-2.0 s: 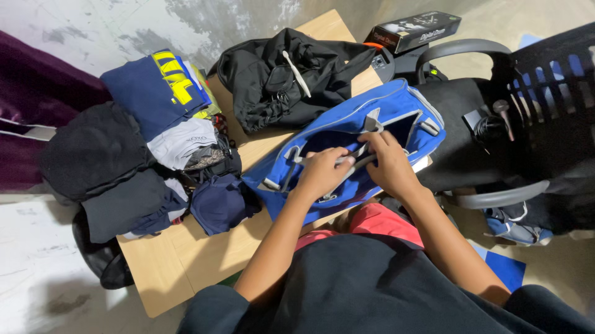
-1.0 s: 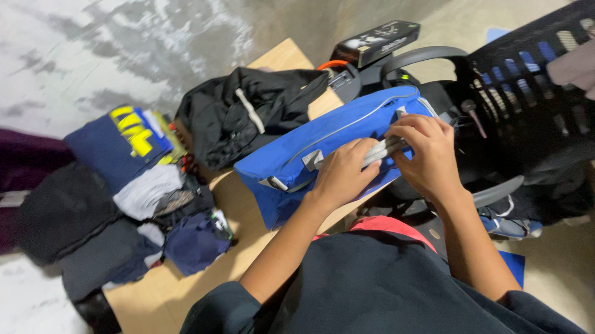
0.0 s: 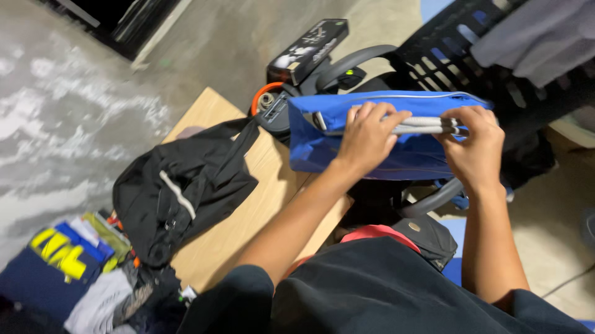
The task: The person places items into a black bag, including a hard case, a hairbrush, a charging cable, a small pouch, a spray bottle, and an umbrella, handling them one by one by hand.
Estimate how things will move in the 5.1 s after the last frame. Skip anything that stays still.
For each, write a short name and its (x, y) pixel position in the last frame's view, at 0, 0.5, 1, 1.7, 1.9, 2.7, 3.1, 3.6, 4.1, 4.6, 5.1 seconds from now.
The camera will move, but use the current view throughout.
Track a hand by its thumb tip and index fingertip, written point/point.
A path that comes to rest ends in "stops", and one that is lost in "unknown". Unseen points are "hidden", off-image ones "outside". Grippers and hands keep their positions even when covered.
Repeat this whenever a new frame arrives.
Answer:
blue duffel bag: (390, 135) (401, 109) (385, 108) (394, 97) (393, 101) (386, 102) stops
black fabric shoulder bag: (181, 190) (181, 190) (181, 190) (181, 190) (181, 190) (181, 190) (181, 190) (183, 189) (204, 187) (223, 220) (258, 258)
left hand: (395, 138)/(408, 115) (398, 106)/(413, 89) (387, 125)/(403, 86) (402, 120)/(417, 86) (398, 126)/(402, 95) (331, 127)/(319, 107) (222, 186)/(202, 174) (186, 243)/(152, 232) (231, 249)/(206, 238) (255, 300)/(247, 282) outside/(295, 316)
right hand: (435, 130)/(444, 121) (425, 122)/(439, 113) (415, 114)/(426, 108) (415, 112)/(428, 107) (411, 114)/(424, 110) (328, 132)/(329, 120) (229, 183)/(223, 167) (180, 235)/(151, 218) (230, 233)/(209, 225) (261, 271)/(240, 263) (289, 309)/(281, 307)

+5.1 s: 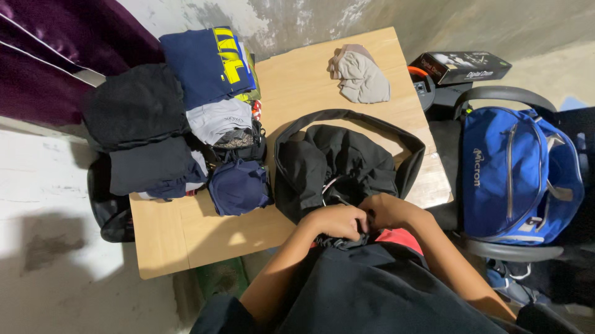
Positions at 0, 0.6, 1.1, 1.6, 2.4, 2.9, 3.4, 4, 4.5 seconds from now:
black fabric shoulder bag: (337, 176) (334, 187) (335, 181) (333, 179) (330, 186) (330, 184) (326, 182) (320, 181) (326, 186)
white toothbrush: hidden (371, 169) (390, 111) (386, 116) stops
left hand: (357, 240)/(364, 232) (326, 206)/(324, 202) (337, 208)/(321, 194) (333, 205)/(326, 200) (321, 208)/(324, 210) (301, 194)/(290, 173) (281, 201)/(277, 193) (311, 212)/(318, 202) (332, 226)/(323, 201)
right hand: (373, 223)/(360, 218) (386, 186)/(382, 183) (402, 131)/(397, 117) (404, 136)/(391, 127) (392, 190)/(391, 187) (359, 195)/(362, 156) (359, 147)/(346, 128) (344, 208)/(345, 205) (362, 223)/(337, 194)

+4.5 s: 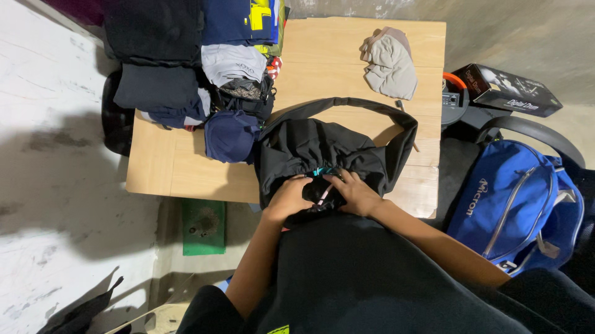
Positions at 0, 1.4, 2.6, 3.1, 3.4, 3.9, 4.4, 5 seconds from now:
black fabric shoulder bag: (321, 167) (322, 163) (332, 158) (338, 156) (331, 160) (329, 159) (324, 158) (317, 155)
pink headband: (325, 194) (326, 151) (414, 121) (454, 83) (438, 110) (427, 109) (436, 93) (324, 57)
left hand: (311, 204)/(310, 179) (309, 174)/(301, 171) (332, 154)/(328, 146) (362, 151)/(356, 146) (349, 155)/(343, 156) (346, 154)/(341, 154) (344, 157)/(340, 154) (342, 152)/(339, 150)
right hand: (341, 210)/(326, 176) (340, 155)/(337, 149) (433, 110)/(424, 109) (442, 99)/(444, 95) (417, 111)/(422, 111) (407, 106)/(411, 107) (413, 84)/(421, 82) (334, 63)/(328, 60)

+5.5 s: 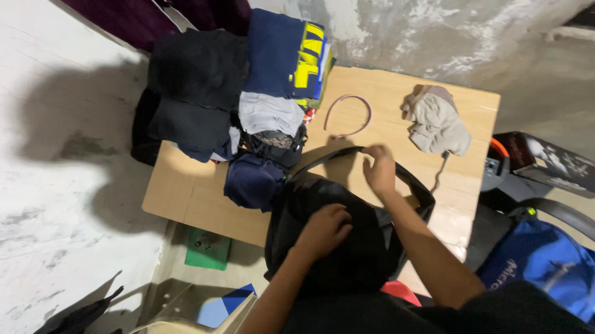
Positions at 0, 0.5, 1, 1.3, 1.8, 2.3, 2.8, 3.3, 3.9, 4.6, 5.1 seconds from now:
black fabric shoulder bag: (333, 232) (338, 235) (359, 249) (352, 241) (355, 234) (354, 237) (352, 235) (352, 234) (345, 232) stops
long black wallet: hidden hidden hidden hidden hidden hidden hidden (351, 258) (363, 254) (362, 269) (349, 250)
left hand: (349, 228)/(348, 219) (309, 249)/(302, 222) (317, 237)/(312, 221) (355, 250)/(357, 248) (322, 238)/(316, 218) (321, 247)/(328, 221) (329, 221)/(333, 209) (326, 216)/(333, 212) (355, 248)/(364, 229) (350, 260)/(364, 253) (353, 251)/(357, 237)
right hand: (367, 159)/(365, 151) (373, 240)/(381, 221) (413, 236)/(422, 219) (366, 254)/(359, 249) (381, 276)/(391, 242) (369, 240)/(367, 224) (361, 252)/(359, 234) (385, 273)/(381, 261) (391, 273)/(387, 256) (395, 221)/(408, 196) (364, 258)/(373, 235)

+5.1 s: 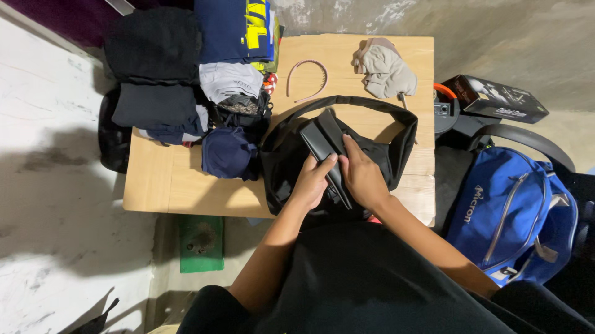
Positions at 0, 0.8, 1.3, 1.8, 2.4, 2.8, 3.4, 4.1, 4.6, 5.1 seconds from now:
black fabric shoulder bag: (324, 169) (324, 169) (324, 169) (324, 169) (324, 169) (324, 169) (324, 169) (335, 164) (336, 172) (336, 166)
long black wallet: (329, 158) (340, 149) (331, 148) (331, 145) (320, 134) (318, 96) (299, 71) stops
left hand: (332, 157)/(335, 148) (323, 149)/(316, 130) (326, 145)/(324, 124) (330, 140)/(326, 119) (300, 129)/(301, 118) (305, 137)/(301, 126) (308, 159)/(321, 151) (300, 153)/(306, 143) (325, 170)/(314, 158) (326, 175)/(326, 166)
right hand: (342, 158)/(347, 137) (390, 135)/(377, 149) (355, 148)/(354, 141) (353, 147)/(348, 139) (337, 151)/(338, 135) (331, 111)/(327, 103) (307, 87)/(308, 79) (348, 182)/(336, 179) (351, 183)/(342, 158) (351, 157)/(345, 161)

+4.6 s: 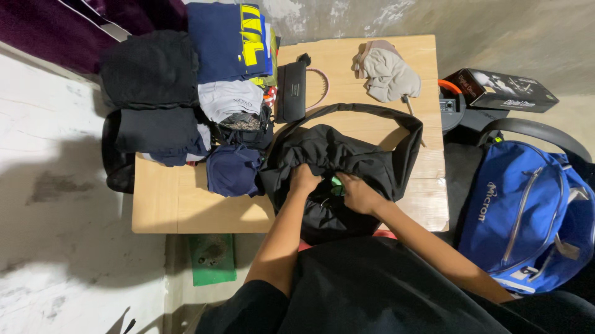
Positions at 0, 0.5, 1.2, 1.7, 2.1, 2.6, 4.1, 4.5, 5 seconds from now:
black fabric shoulder bag: (332, 181) (329, 178) (320, 175) (312, 166) (314, 162) (316, 169) (327, 181) (327, 176) (327, 176)
small plaid wallet: hidden (329, 193) (312, 131) (285, 90) (283, 80) (277, 90) stops
teal comb: hidden hidden hidden hidden hidden hidden (331, 180) (338, 171) (308, 100)
left hand: (321, 179)/(309, 168) (321, 189)/(319, 180) (299, 158)/(295, 150) (290, 156)/(292, 148) (293, 153)/(295, 146) (298, 167)/(300, 162) (306, 179)/(307, 177) (308, 180)/(302, 163) (292, 137)/(299, 134)
right hand: (348, 192)/(336, 168) (344, 167)/(339, 170) (323, 134)/(318, 136) (291, 96)/(290, 91) (292, 101)/(296, 83) (315, 153)/(306, 150) (334, 192)/(334, 167) (358, 171)/(354, 155) (333, 116)/(335, 99)

